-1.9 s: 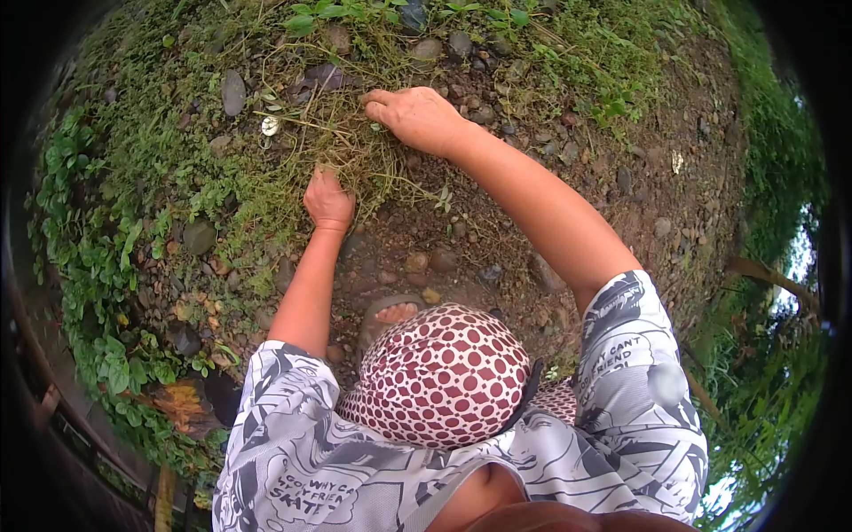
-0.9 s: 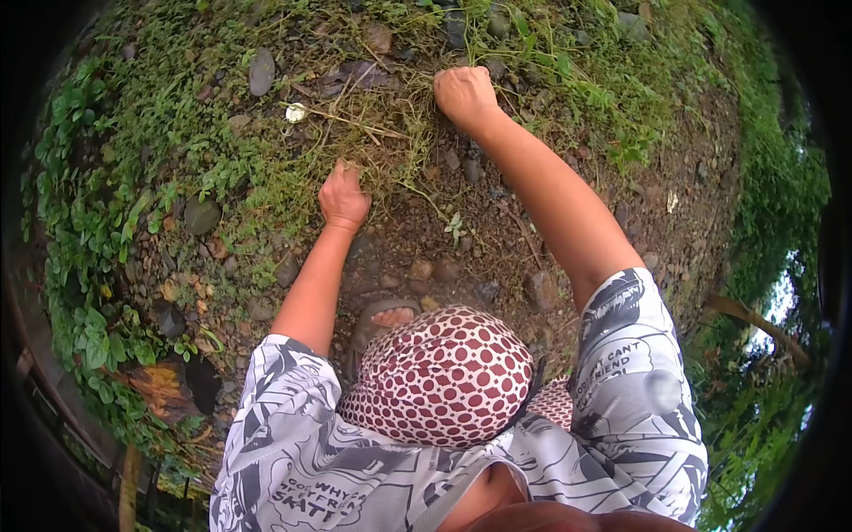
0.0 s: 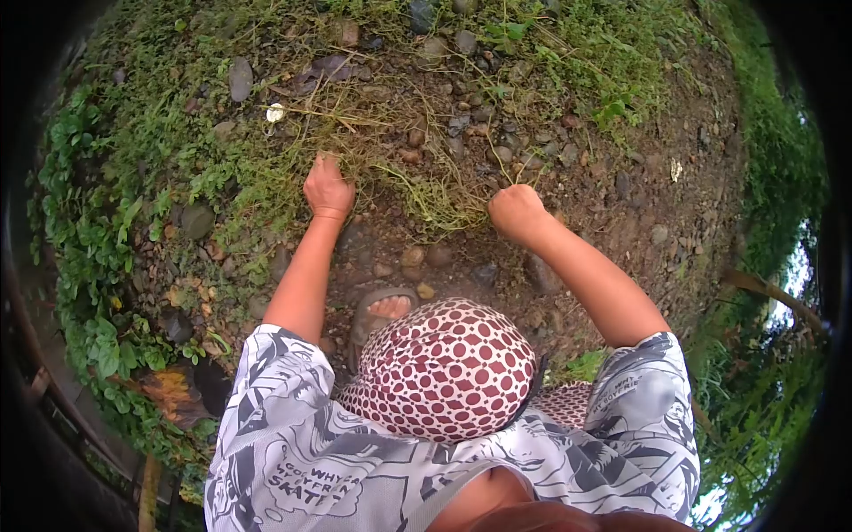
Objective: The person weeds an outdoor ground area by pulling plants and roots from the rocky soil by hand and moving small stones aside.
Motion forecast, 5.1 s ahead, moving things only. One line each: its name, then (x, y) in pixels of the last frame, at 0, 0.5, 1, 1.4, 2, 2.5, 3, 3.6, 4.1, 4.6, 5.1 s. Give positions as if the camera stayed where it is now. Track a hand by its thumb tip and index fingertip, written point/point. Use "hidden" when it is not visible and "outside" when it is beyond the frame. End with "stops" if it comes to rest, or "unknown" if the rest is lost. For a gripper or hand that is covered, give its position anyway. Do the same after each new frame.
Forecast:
bunch of long stringy green weeds: (446, 202) (355, 103) (360, 106) (406, 31) (386, 83) (429, 50) (606, 80) (423, 137) (466, 60) (446, 80) (467, 56)
right hand: (503, 218)/(506, 220) (397, 88)/(397, 75) (406, 91)/(407, 89) (442, 31)/(455, 27) (427, 93)/(430, 93) (455, 66)/(469, 72) (614, 111)/(617, 123) (469, 143)/(464, 122) (508, 61)/(520, 51) (478, 93)/(478, 68) (511, 56)/(527, 46)

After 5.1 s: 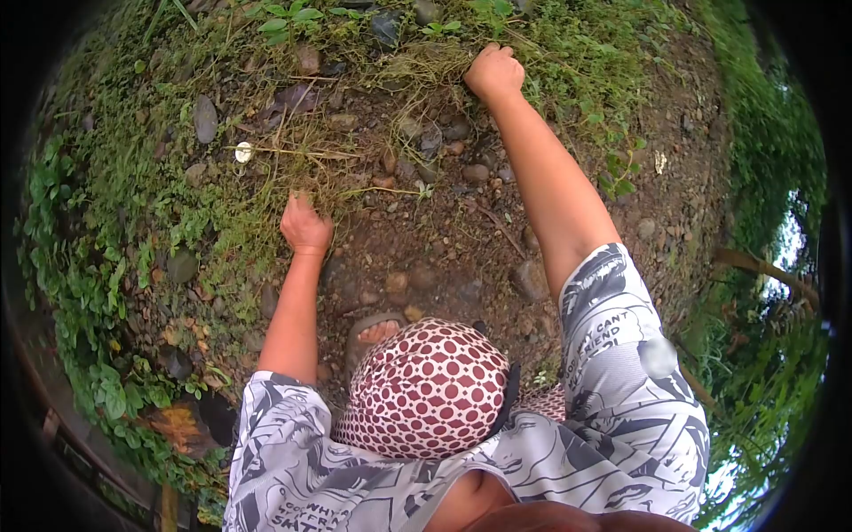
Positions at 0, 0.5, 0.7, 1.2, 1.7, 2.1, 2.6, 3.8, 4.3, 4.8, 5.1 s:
bunch of long stringy green weeds: (433, 69) (449, 63) (438, 70) (443, 200) (437, 215) (412, 142) (415, 151) (453, 193) (448, 130) (415, 238) (462, 163)
right hand: (479, 65)/(496, 52) (497, 59)/(499, 57) (484, 60)/(485, 60) (491, 208)/(497, 202) (453, 171)/(448, 164) (455, 105)/(451, 95) (450, 107)/(447, 105) (508, 165)/(492, 148) (502, 112)/(500, 108) (465, 224)/(457, 214) (518, 139)/(511, 111)

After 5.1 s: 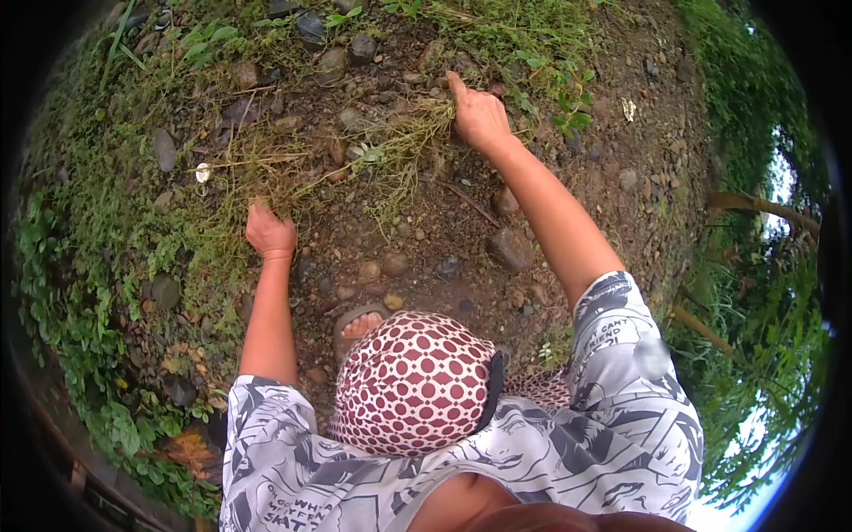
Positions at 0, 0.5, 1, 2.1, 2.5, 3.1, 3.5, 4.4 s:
bunch of long stringy green weeds: (413, 140) (402, 160) (388, 84) (414, 90) (401, 227) (422, 133) (408, 94) (430, 79)
right hand: (465, 104)/(454, 78) (447, 131)/(443, 128) (438, 67)/(442, 62) (467, 78)/(467, 78) (453, 201)/(441, 193) (471, 123)/(466, 120) (455, 59)/(440, 46) (472, 36)/(474, 40)

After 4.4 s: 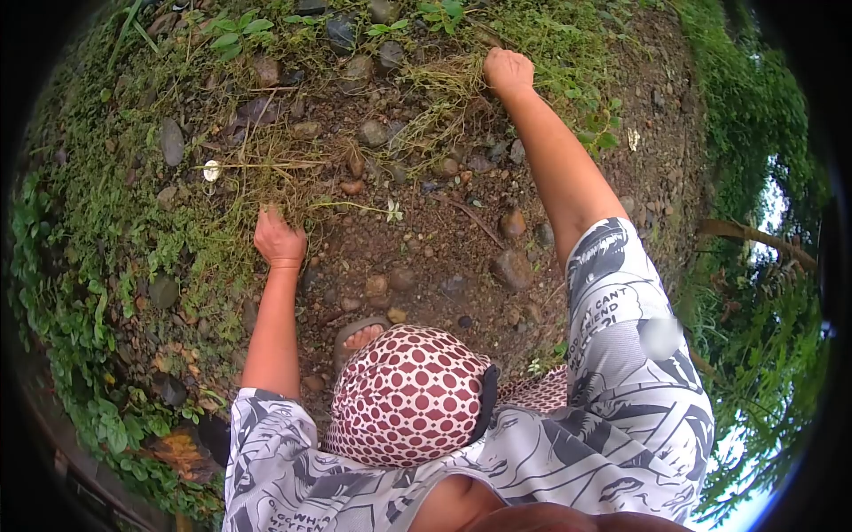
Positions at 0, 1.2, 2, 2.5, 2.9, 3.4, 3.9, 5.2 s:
bunch of long stringy green weeds: (446, 96) (433, 147) (597, 296) (583, 358) hidden hidden hidden hidden
tangled clump of weeds and dry stems: (276, 190) (277, 191) (271, 185) (272, 192) (272, 287) (314, 295) (303, 278) (267, 232)
small thin weed sprig: hidden hidden hidden hidden hidden hidden (435, 185) (590, 309)
left hand: (294, 224)/(273, 202) (293, 219)/(277, 204) (294, 215)/(276, 197) (286, 217)/(269, 205) (285, 319)/(275, 303) (322, 335)/(311, 304) (291, 304)/(293, 288) (243, 245)/(239, 248)
right hand: (494, 58)/(495, 62) (480, 126)/(472, 119) (627, 313)/(631, 313) (599, 379)/(609, 359) (450, 200)/(447, 183) (416, 183)/(413, 169) (443, 186)/(448, 181) (588, 314)/(596, 318)

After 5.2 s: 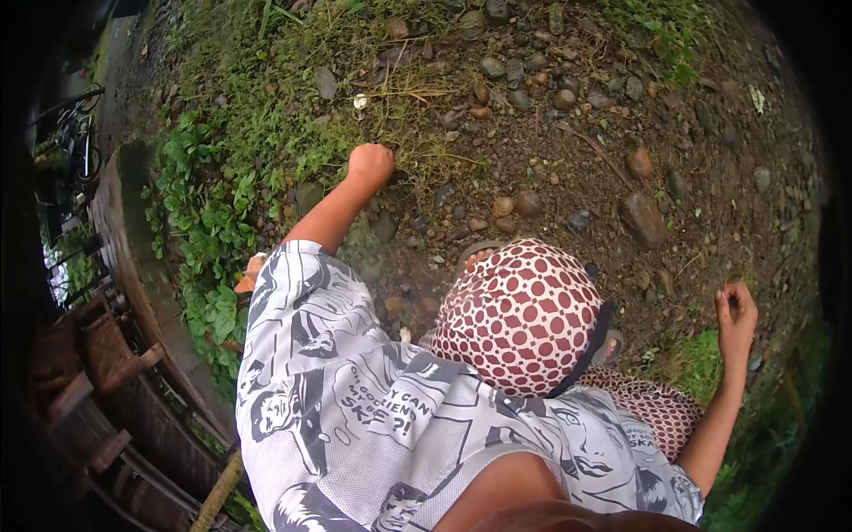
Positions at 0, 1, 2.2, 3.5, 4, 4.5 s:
tangled clump of weeds and dry stems: (406, 153) (402, 161) (403, 262) (454, 126) (442, 134) (451, 158)
small thin weed sprig: (726, 286) (714, 282) (488, 69) (590, 152) (594, 171) (603, 202)
left hand: (381, 162)/(378, 165) (387, 160)/(386, 152) (379, 278)/(378, 280) (438, 107)/(435, 97) (426, 114)/(423, 116) (429, 138)/(433, 128)
right hand: (722, 292)/(729, 300) (708, 285)/(717, 292) (491, 77)/(491, 65) (596, 157)/(600, 157) (602, 173)/(607, 174) (612, 206)/(617, 204)

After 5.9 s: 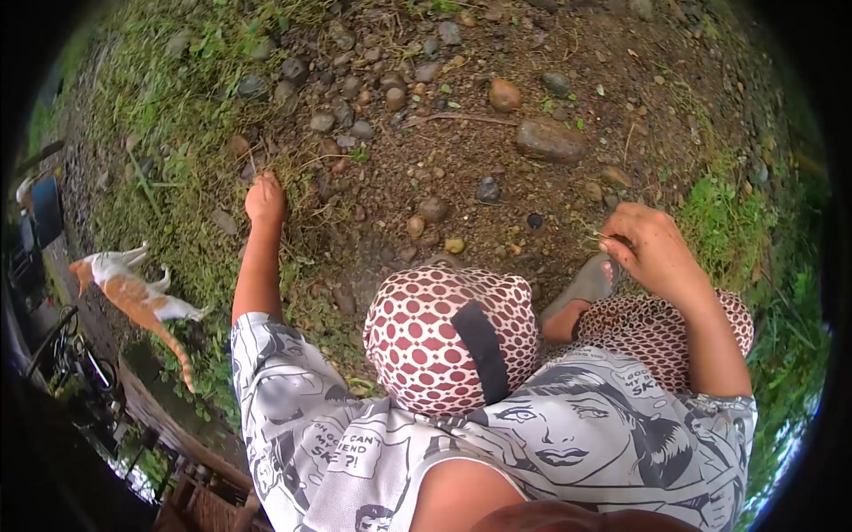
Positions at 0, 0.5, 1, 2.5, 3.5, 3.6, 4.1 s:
tangled clump of weeds and dry stems: (296, 193) (314, 213) (330, 210) (322, 214) (457, 156) (524, 125) (713, 230)
small thin weed sprig: (595, 235) (573, 236) (555, 222) (577, 212) hidden hidden hidden
left hand: (271, 181)/(268, 184) (286, 217)/(286, 219) (300, 217)/(299, 210) (297, 226)/(295, 223) (412, 260)/(404, 219) (371, 243)/(365, 220) (311, 207)/(295, 192)
right hand: (609, 247)/(615, 239) (588, 244)/(596, 235) (568, 230)/(574, 218) (584, 220)/(596, 215) (429, 165)/(433, 161) (503, 133)/(507, 123) (752, 231)/(760, 209)

